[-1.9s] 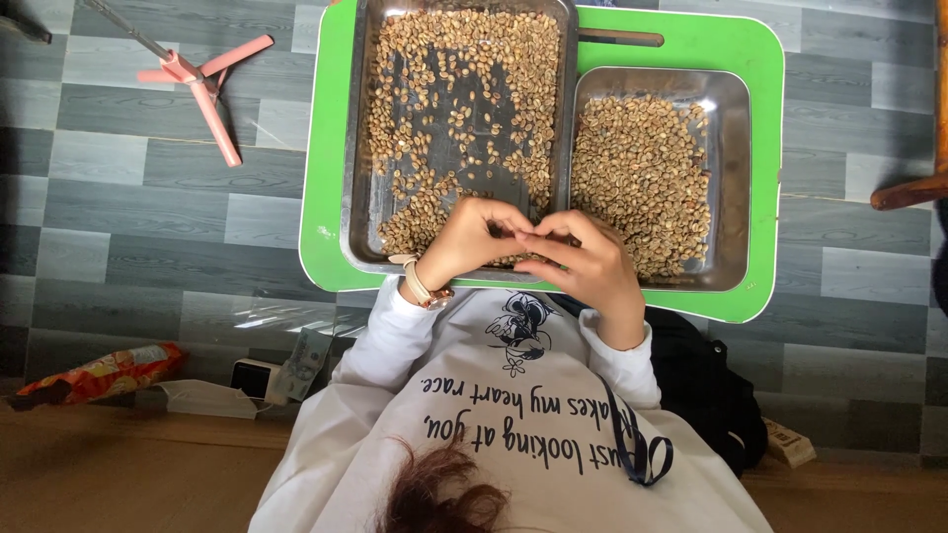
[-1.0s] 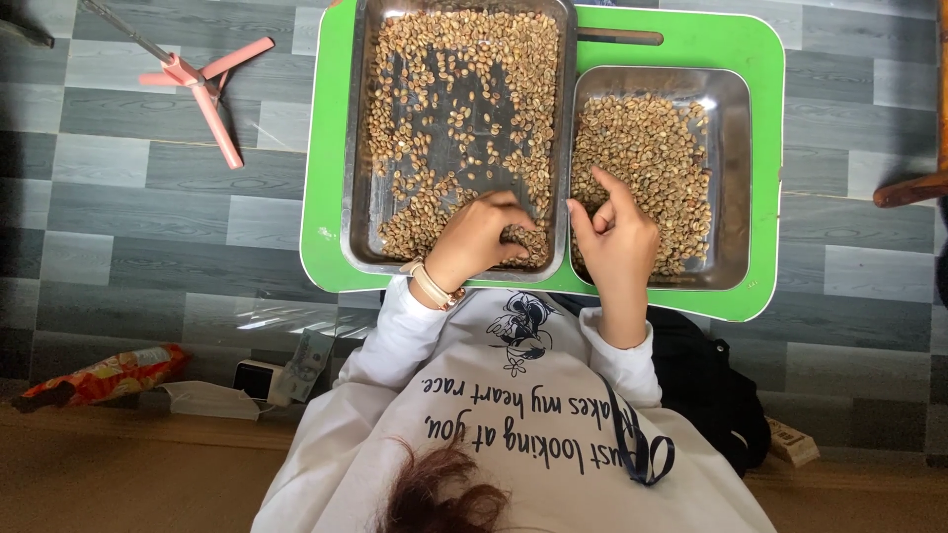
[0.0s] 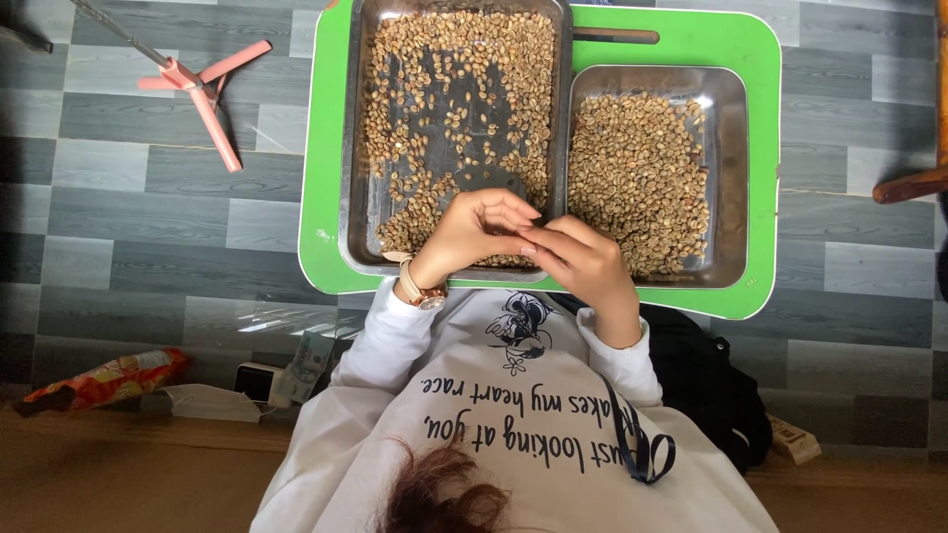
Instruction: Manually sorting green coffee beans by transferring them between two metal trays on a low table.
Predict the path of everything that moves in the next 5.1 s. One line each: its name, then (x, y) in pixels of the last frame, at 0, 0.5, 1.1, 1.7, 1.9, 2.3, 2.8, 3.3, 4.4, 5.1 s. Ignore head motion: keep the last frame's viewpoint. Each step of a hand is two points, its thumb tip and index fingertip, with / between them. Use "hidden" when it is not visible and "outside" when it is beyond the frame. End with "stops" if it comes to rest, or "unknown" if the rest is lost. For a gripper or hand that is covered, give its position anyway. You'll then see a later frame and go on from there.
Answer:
left hand: (531, 255)/(533, 216) (524, 258)/(532, 233) (519, 237)/(522, 225) (523, 255)/(537, 209) (530, 246)/(543, 205) (524, 265)/(533, 234) (513, 240)/(515, 239) (509, 252)/(506, 224) (531, 267)/(539, 227) (519, 260)/(530, 243)
right hand: (525, 240)/(522, 234) (589, 193)/(623, 159) (518, 246)/(516, 223) (524, 244)/(523, 244) (536, 235)/(531, 236) (584, 204)/(598, 184) (544, 220)/(553, 203) (533, 234)/(535, 224) (526, 254)/(518, 252) (576, 195)/(603, 158)

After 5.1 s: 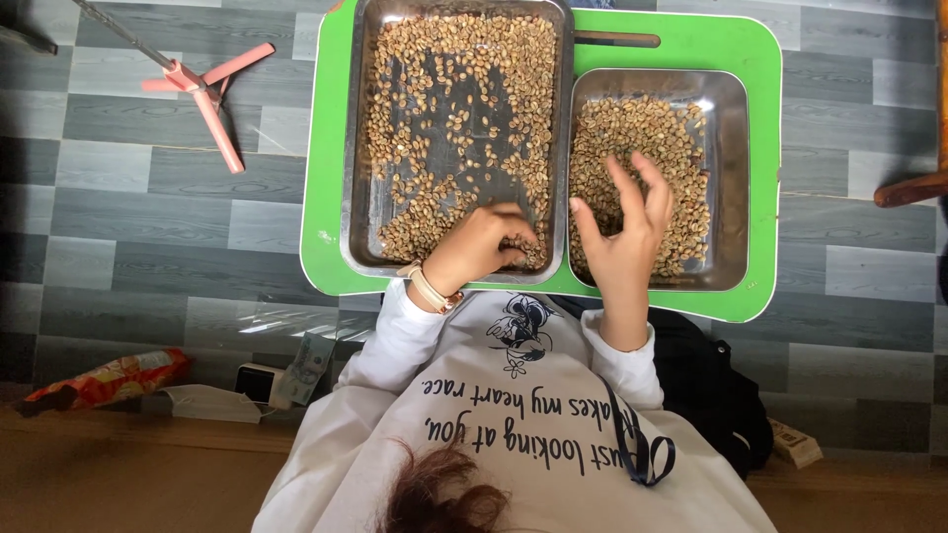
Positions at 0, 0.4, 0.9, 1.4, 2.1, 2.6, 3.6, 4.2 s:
green coffee bean: hidden (525, 232) (521, 247) (534, 241) (601, 190) hidden hidden hidden
green coffee bean: hidden hidden hidden hidden hidden (522, 239) (526, 247) (569, 206)
left hand: (521, 261)/(533, 244) (521, 247)/(524, 237) (523, 259)/(534, 238) (541, 258)/(547, 225) (531, 243)/(531, 220) (517, 250)/(521, 238) (532, 261)/(538, 220) (526, 234)/(524, 210)
right hand: (578, 197)/(606, 160) (523, 248)/(526, 227) (524, 254)/(520, 248) (537, 238)/(526, 232) (607, 194)/(602, 188) (573, 198)/(590, 175) (527, 248)/(524, 243) (573, 207)/(575, 200)

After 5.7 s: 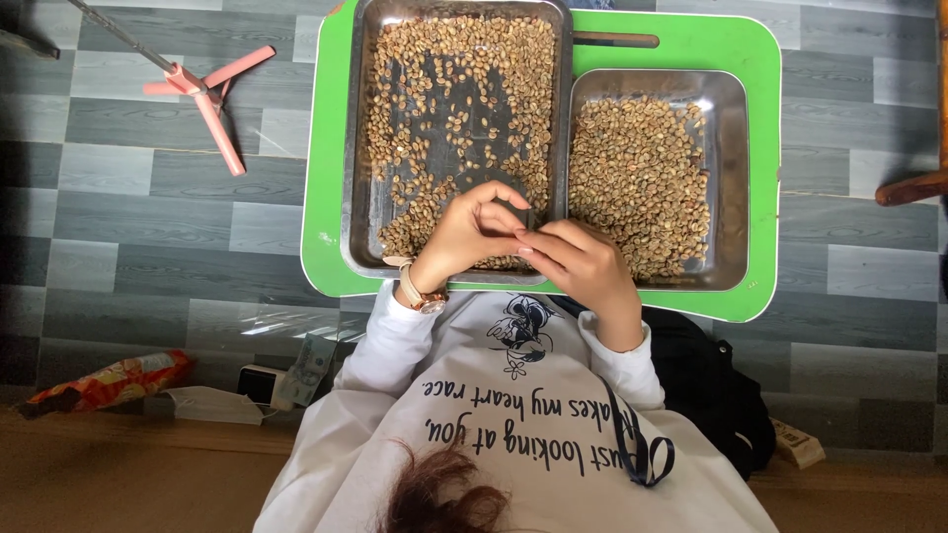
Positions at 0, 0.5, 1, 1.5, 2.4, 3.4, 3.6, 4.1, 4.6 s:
green coffee bean: hidden hidden hidden (484, 200) (518, 246) (548, 227) hidden hidden hidden
left hand: (523, 251)/(523, 206) (533, 253)/(535, 218) (498, 202)/(477, 165) (481, 212)/(487, 193) (525, 260)/(532, 215) (525, 238)/(532, 219) (510, 225)/(505, 194) (513, 237)/(518, 228) (523, 248)/(532, 209)
right hand: (525, 246)/(521, 236) (542, 234)/(533, 237) (606, 192)/(609, 178) (579, 200)/(588, 184) (523, 251)/(517, 242) (551, 225)/(552, 221) (596, 193)/(632, 163) (567, 206)/(574, 188) (525, 248)/(525, 238)

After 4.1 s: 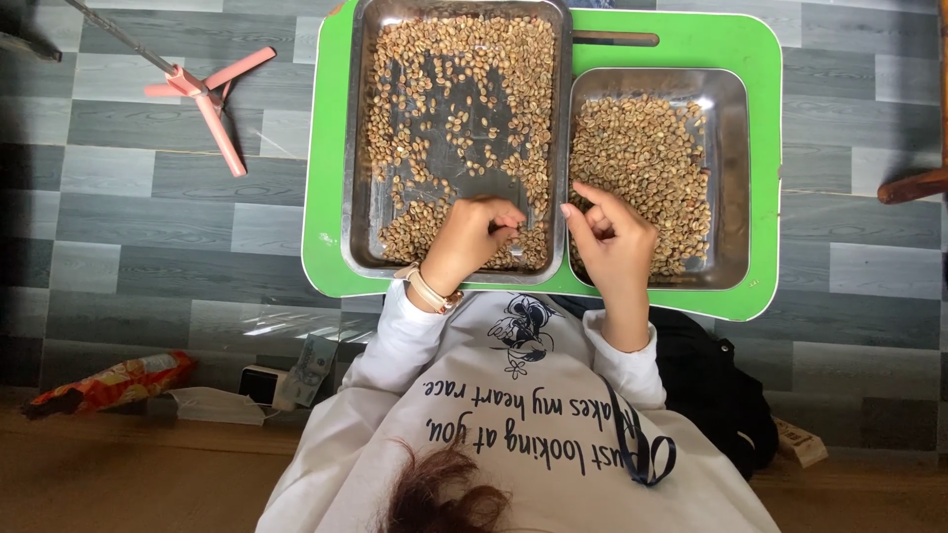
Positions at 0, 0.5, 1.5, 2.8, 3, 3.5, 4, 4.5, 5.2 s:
green coffee bean: hidden hidden hidden (532, 242) (594, 202) hidden hidden hidden hidden
green coffee bean: hidden hidden hidden hidden hidden (526, 248) (525, 234) (555, 216) hidden
left hand: (514, 237)/(519, 227) (524, 247)/(532, 208) (518, 258)/(530, 234) (532, 262)/(539, 215) (532, 262)/(538, 227) (521, 259)/(529, 245) (525, 245)/(529, 224) (527, 244)/(534, 220) (525, 246)/(531, 240)
right hand: (568, 205)/(575, 186) (525, 248)/(525, 237) (585, 197)/(593, 174) (535, 238)/(538, 238) (600, 202)/(594, 201) (586, 199)/(583, 195) (522, 245)/(521, 228) (556, 218)/(559, 210) (579, 205)/(578, 198)

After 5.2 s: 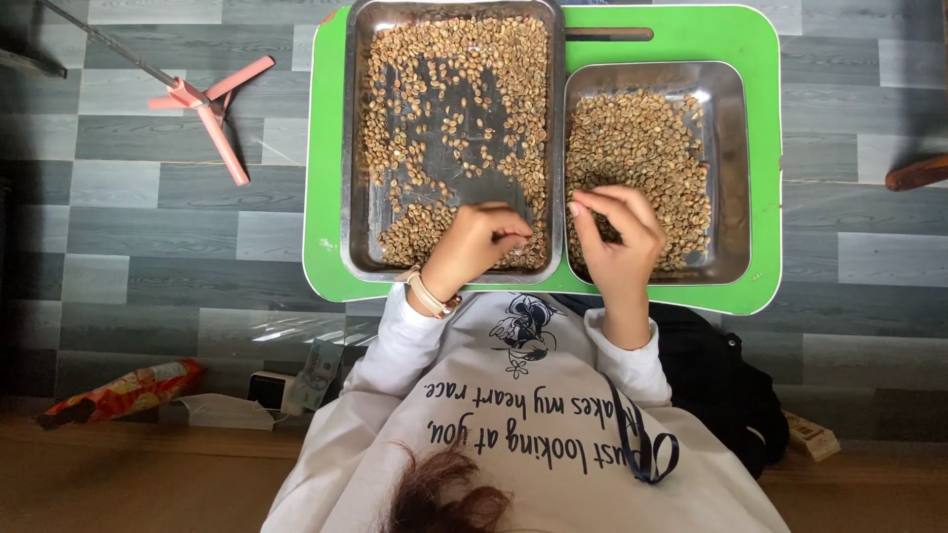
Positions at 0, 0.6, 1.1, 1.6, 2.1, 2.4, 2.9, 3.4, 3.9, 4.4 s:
green coffee bean: (527, 238) (518, 242) (552, 216) hidden hidden hidden hidden hidden hidden hidden
left hand: (523, 245)/(530, 238) (524, 254)/(528, 217) (523, 242)/(530, 213) (517, 263)/(524, 250) (525, 252)/(529, 221) (526, 254)/(531, 222) (528, 263)/(540, 231) (518, 264)/(525, 253) (527, 259)/(528, 222) (534, 240)/(537, 208)
right hand: (576, 202)/(575, 195) (517, 251)/(518, 236) (556, 216)/(556, 218) (578, 196)/(575, 192) (515, 249)/(515, 232) (525, 243)/(518, 233) (612, 190)/(608, 186) (571, 203)/(568, 200) (521, 252)/(523, 245) (570, 188)/(556, 190)

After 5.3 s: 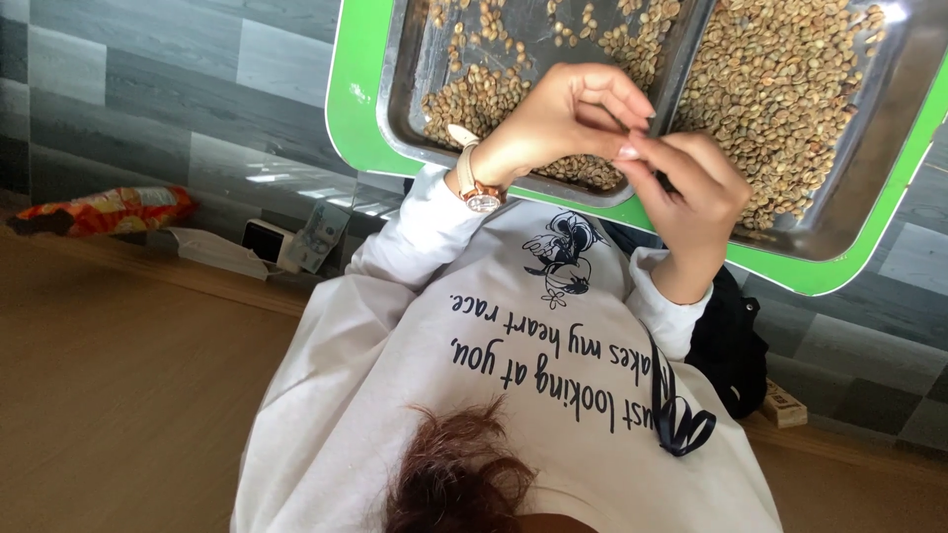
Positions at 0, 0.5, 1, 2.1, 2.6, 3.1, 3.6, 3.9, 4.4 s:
green coffee bean: (628, 144) (628, 163) hidden hidden hidden hidden hidden hidden hidden
left hand: (629, 154)/(644, 118) (623, 173)/(634, 144) (610, 184)/(618, 155) (618, 219)/(633, 176) (622, 201)/(641, 169) (606, 214)/(625, 182) (615, 187)/(622, 176) (623, 185)/(630, 163) (623, 194)/(643, 150)
right hand: (617, 151)/(635, 134) (617, 175)/(626, 165) (734, 143)/(740, 145) (600, 207)/(609, 184) (620, 186)/(606, 183) (744, 130)/(752, 120) (690, 135)/(698, 121) (613, 177)/(617, 162) (627, 174)/(622, 168)

